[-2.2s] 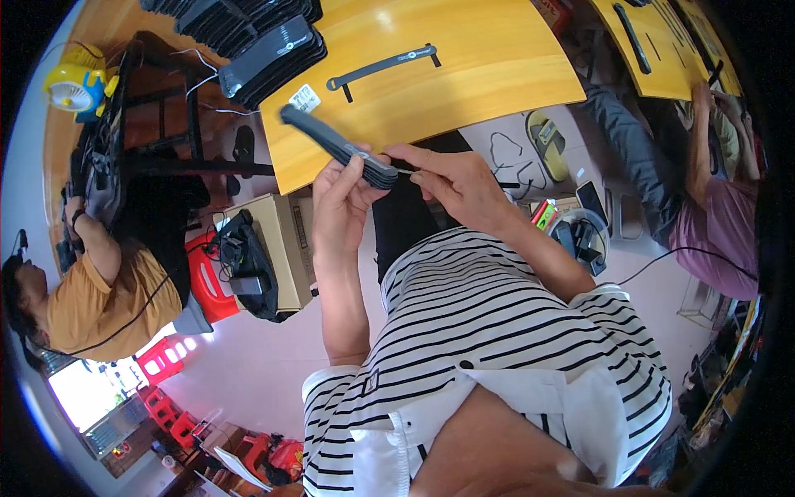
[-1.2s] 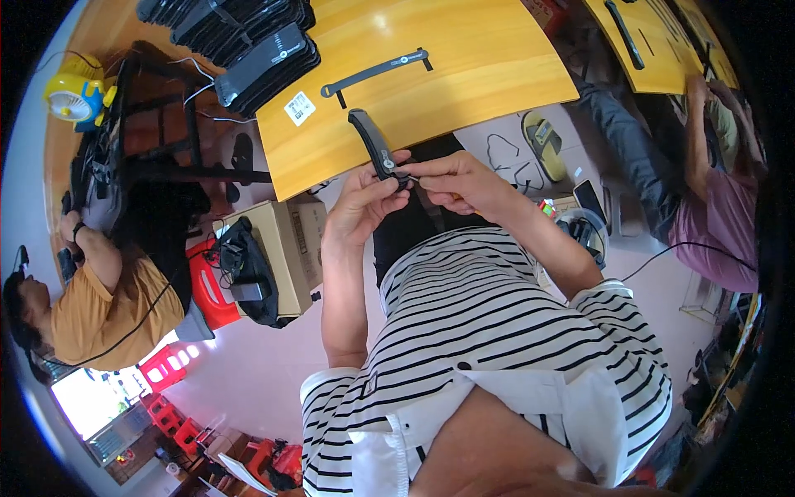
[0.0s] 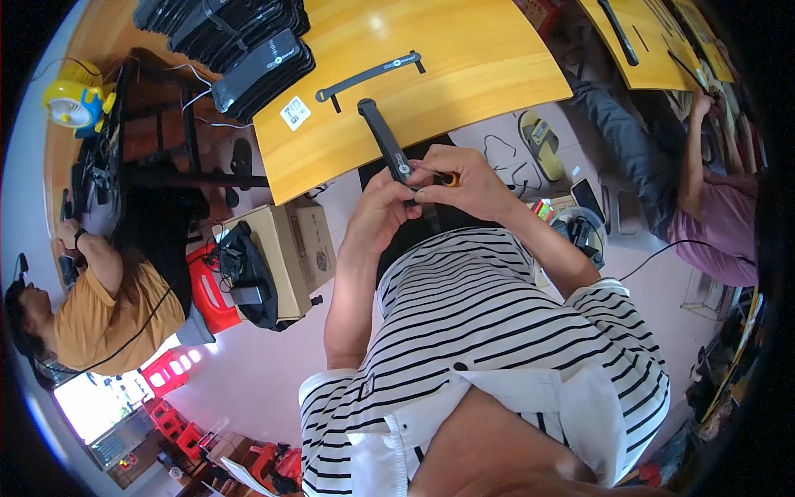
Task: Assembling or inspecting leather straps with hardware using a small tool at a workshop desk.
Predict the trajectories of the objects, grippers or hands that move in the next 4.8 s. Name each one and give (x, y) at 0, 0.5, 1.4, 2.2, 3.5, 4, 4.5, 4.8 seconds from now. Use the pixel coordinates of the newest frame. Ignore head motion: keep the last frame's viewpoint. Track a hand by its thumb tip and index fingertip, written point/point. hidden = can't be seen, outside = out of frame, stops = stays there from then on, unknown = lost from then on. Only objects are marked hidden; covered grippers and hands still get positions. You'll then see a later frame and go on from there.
bundle of narrow black straps: (388, 147) (437, 165) (301, 188) (292, 144) stops
awl with yellow and black handle: (445, 178) (473, 103) (580, 19) (535, 96) (441, 51) (444, 56) stops
black strap with white logo: hidden (445, 135) hidden (473, 109) (374, 83) stops
left hand: (410, 190)/(420, 167) (439, 215)/(452, 196) (320, 215)/(330, 205) (355, 136)/(335, 113) (325, 104)/(326, 106) stops
right hand: (422, 191)/(415, 178) (450, 102)/(448, 108) outside (510, 108)/(501, 103) (424, 62)/(425, 63) (432, 67)/(432, 61) stops

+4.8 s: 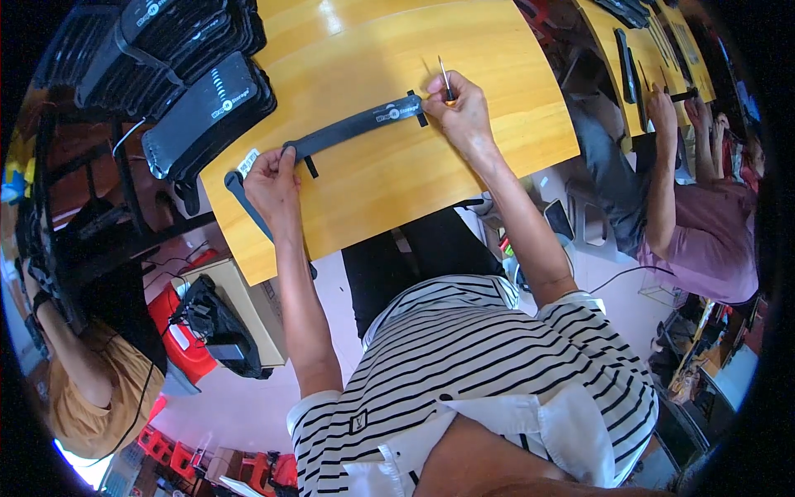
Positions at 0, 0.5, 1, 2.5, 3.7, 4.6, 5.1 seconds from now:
bundle of narrow black straps: (260, 220) (260, 220) (260, 220) (260, 220) (260, 220) (306, 247) (278, 292)
awl with yellow and black handle: (448, 92) (447, 91) (443, 92) (433, 89) (419, 114) (396, 278) (395, 284)
black strap with white logo: (353, 127) (351, 129) (352, 128) (356, 129) (351, 135) (361, 151) (361, 151)
left hand: (291, 149)/(290, 153) (290, 150)/(289, 154) (290, 148)/(287, 154) (290, 145)/(282, 154) (364, 152)/(335, 119) (342, 245)/(335, 243) (317, 280)/(316, 264)
right hand: (428, 102)/(430, 94) (427, 100)/(431, 92) (425, 97)/(432, 92) (425, 92)/(426, 91) (413, 117)/(414, 100) (373, 289)/(373, 268) (400, 290)/(371, 268)

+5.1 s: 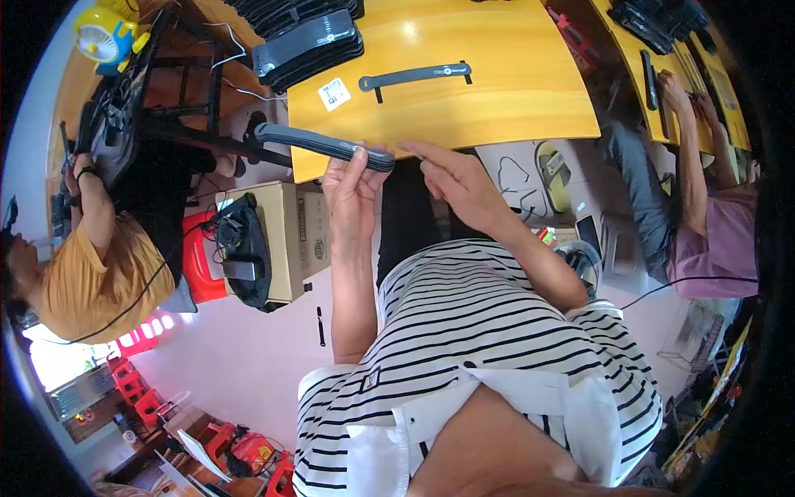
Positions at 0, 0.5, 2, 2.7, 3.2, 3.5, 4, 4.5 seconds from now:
bundle of narrow black straps: (325, 145) (302, 151) (397, 232) (340, 139) (362, 139) (375, 141) (396, 139) (410, 139)
awl with yellow and black handle: (420, 162) (401, 171) (412, 159) (423, 164) (423, 171) (442, 181) (471, 195) (469, 173)
left hand: (358, 151)/(362, 143) (365, 157)/(351, 143) (406, 161)/(390, 149) (375, 149)/(384, 145) (392, 152)/(401, 147) (400, 157)/(408, 149) (422, 188)/(427, 159) (430, 180)/(435, 159)
right hand: (423, 164)/(404, 146) (410, 176)/(389, 142) (415, 160)/(406, 128) (433, 165)/(409, 142) (438, 174)/(409, 147) (442, 178)/(413, 154) (450, 188)/(426, 180) (445, 186)/(439, 173)

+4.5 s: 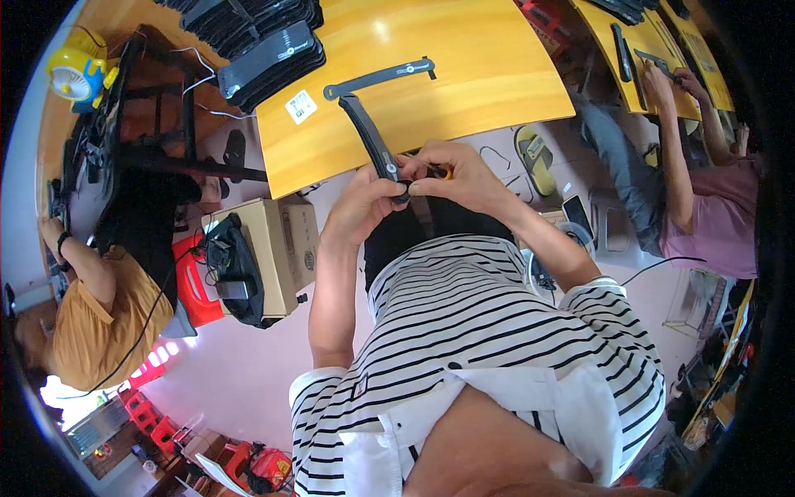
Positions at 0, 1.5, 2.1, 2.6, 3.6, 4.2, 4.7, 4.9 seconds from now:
bundle of narrow black straps: (375, 144) (392, 201) (298, 149) (289, 145) stops
awl with yellow and black handle: (439, 171) hidden (587, 68) (552, 107) (482, 109) (457, 70) stops
black strap with white logo: hidden (517, 2) (511, 57) (500, 117) (405, 133) (383, 90) stops
left hand: (399, 183)/(404, 161) (393, 247)/(401, 253) (321, 168)/(309, 159) (316, 153)/(298, 138) (352, 153)/(356, 154) (333, 104)/(333, 105) stops
right hand: (415, 188)/(408, 176) outside (566, 34)/(559, 33) (523, 115)/(512, 95) (465, 114)/(463, 117) (437, 76)/(442, 81) stops

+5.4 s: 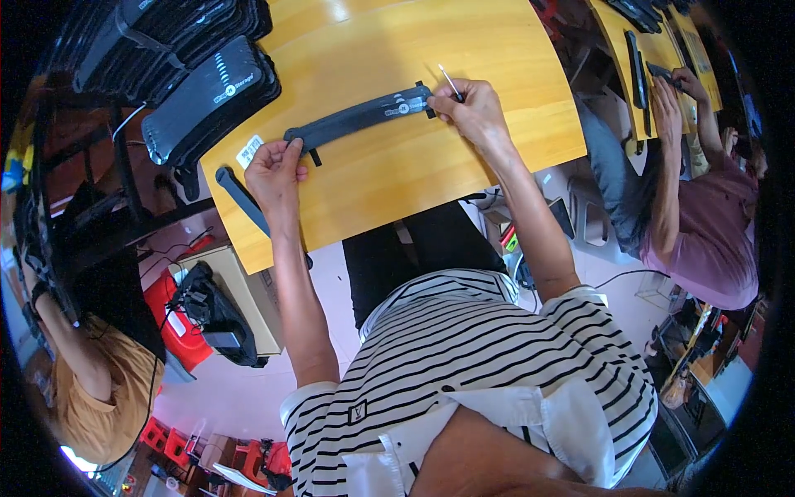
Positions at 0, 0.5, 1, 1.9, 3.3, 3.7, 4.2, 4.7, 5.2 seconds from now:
bundle of narrow black straps: (253, 211) (253, 211) (253, 211) (253, 211) (253, 211) (260, 214) (308, 251) (279, 285) (261, 316)
awl with yellow and black handle: (457, 94) (458, 95) (456, 94) (455, 96) (445, 79) (501, 188) (389, 259) (418, 278) (377, 286)
right hand: (432, 99)/(437, 105) (434, 101)/(439, 107) (433, 100)/(440, 107) (433, 101)/(439, 108) (429, 87)/(435, 91) (489, 155)/(480, 162) (377, 272)/(370, 252) (395, 259)/(376, 259) (390, 288)/(356, 267)

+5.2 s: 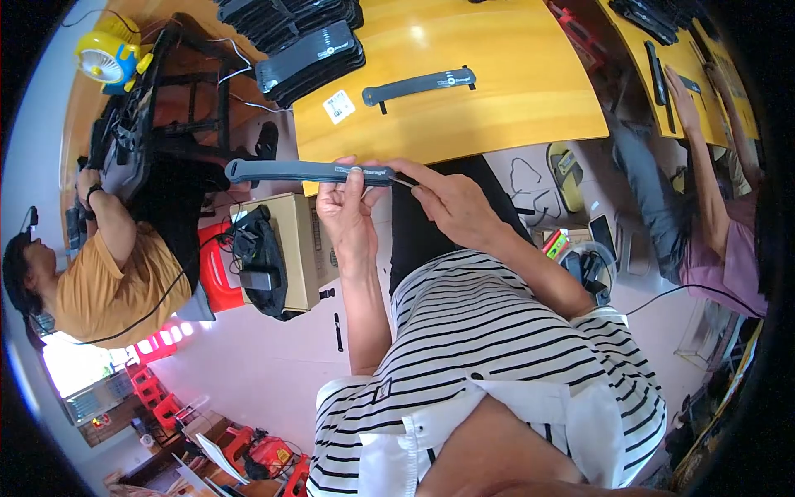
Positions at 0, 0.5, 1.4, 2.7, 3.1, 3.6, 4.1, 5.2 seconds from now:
bundle of narrow black straps: (311, 171) (308, 170) (346, 235) (339, 220) (335, 177) (361, 155) (385, 144) (395, 161)
awl with yellow and black handle: (407, 184) (408, 187) (420, 181) (426, 177) (428, 186) (429, 185) (429, 184) (454, 200)
left hand: (356, 171)/(351, 158) (359, 171)/(355, 160) (396, 180)/(386, 168) (406, 169)/(401, 167) (400, 178)/(395, 174) (403, 168)/(409, 168) (415, 182)/(413, 194) (417, 212)/(417, 223)
right hand: (418, 191)/(394, 161) (422, 195)/(394, 163) (426, 188)/(407, 158) (434, 186)/(419, 167) (440, 188)/(417, 173) (453, 194)/(418, 174) (438, 190)/(418, 178) (429, 221)/(424, 205)

